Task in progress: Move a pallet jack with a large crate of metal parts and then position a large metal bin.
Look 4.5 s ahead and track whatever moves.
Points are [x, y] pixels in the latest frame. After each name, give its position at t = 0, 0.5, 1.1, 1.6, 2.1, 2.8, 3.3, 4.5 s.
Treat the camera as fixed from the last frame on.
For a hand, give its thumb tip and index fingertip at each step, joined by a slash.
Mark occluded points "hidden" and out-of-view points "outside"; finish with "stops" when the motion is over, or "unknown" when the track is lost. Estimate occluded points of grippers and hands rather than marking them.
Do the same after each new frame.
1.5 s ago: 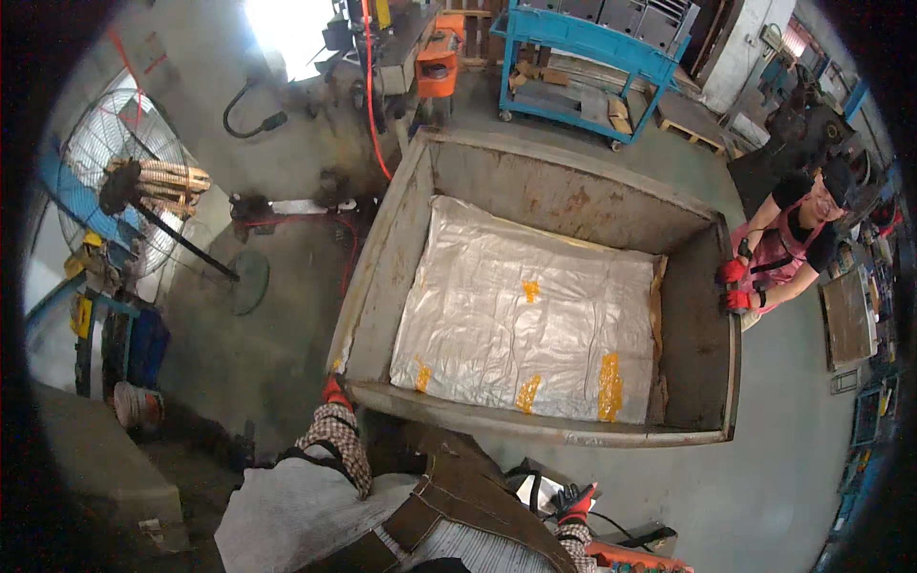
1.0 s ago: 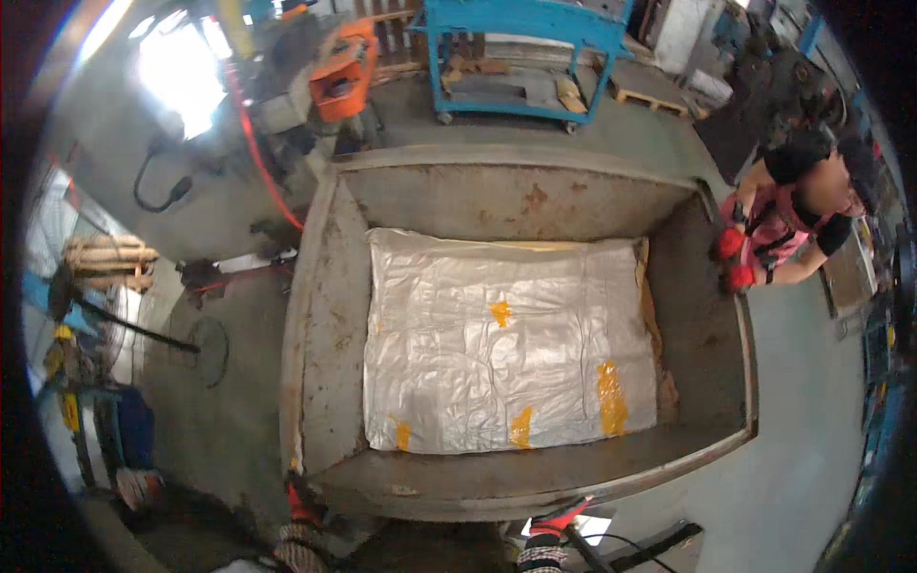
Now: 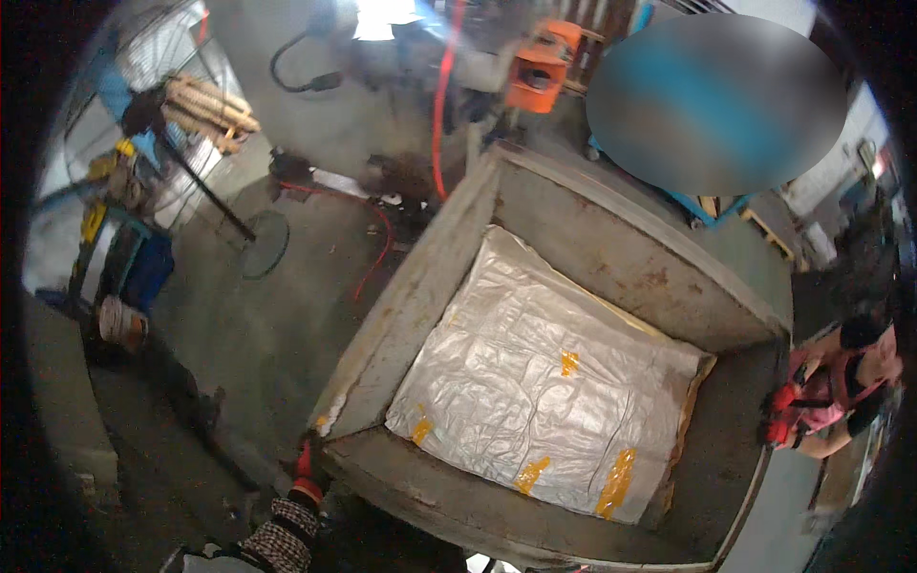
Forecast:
large gray metal bin with white liner: [552, 370] [374, 336] [473, 346] [597, 437] [612, 398] [612, 398] [612, 398] [686, 437]
left hand: [310, 438]/[323, 433] [293, 377]/[295, 355] [331, 373]/[324, 346] [361, 428]/[334, 386] [303, 391]/[277, 367] [655, 507]/[648, 491] [704, 531]/[689, 519] [788, 492]/[785, 494]
right hand: [592, 547]/[587, 534] [438, 533]/[428, 530] [411, 510]/[394, 498] outside outside outside outside [808, 492]/[804, 495]

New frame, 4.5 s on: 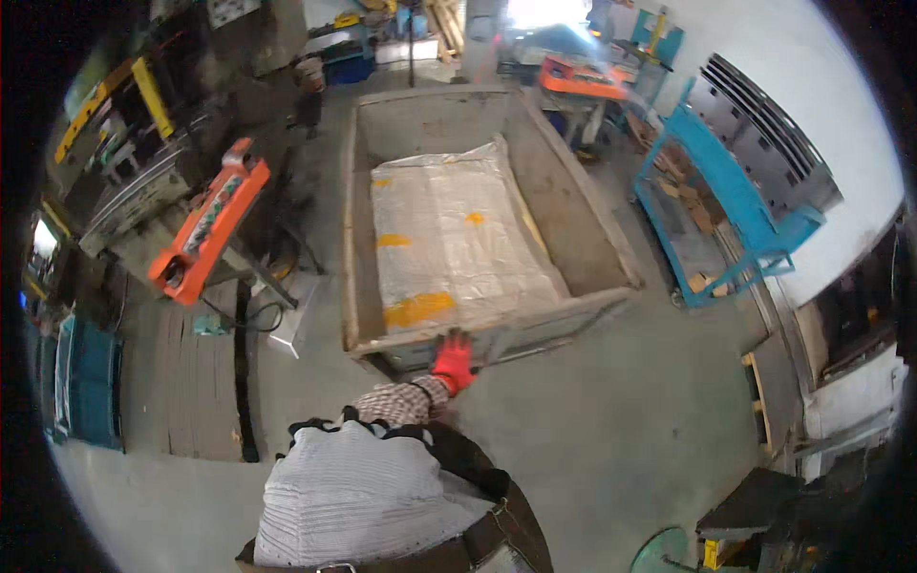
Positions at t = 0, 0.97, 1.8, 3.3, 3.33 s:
large gray metal bin with white liner: [461, 226] [504, 238] [432, 242] stops
left hand: [477, 376]/[465, 336] [669, 283]/[653, 266] [696, 297]/[689, 309] [590, 132]/[584, 135] [586, 128]/[580, 131]
right hand: [533, 566]/[524, 564] [722, 448]/[718, 450] [751, 288]/[748, 290] [620, 141]/[620, 146] [618, 139]/[619, 144]

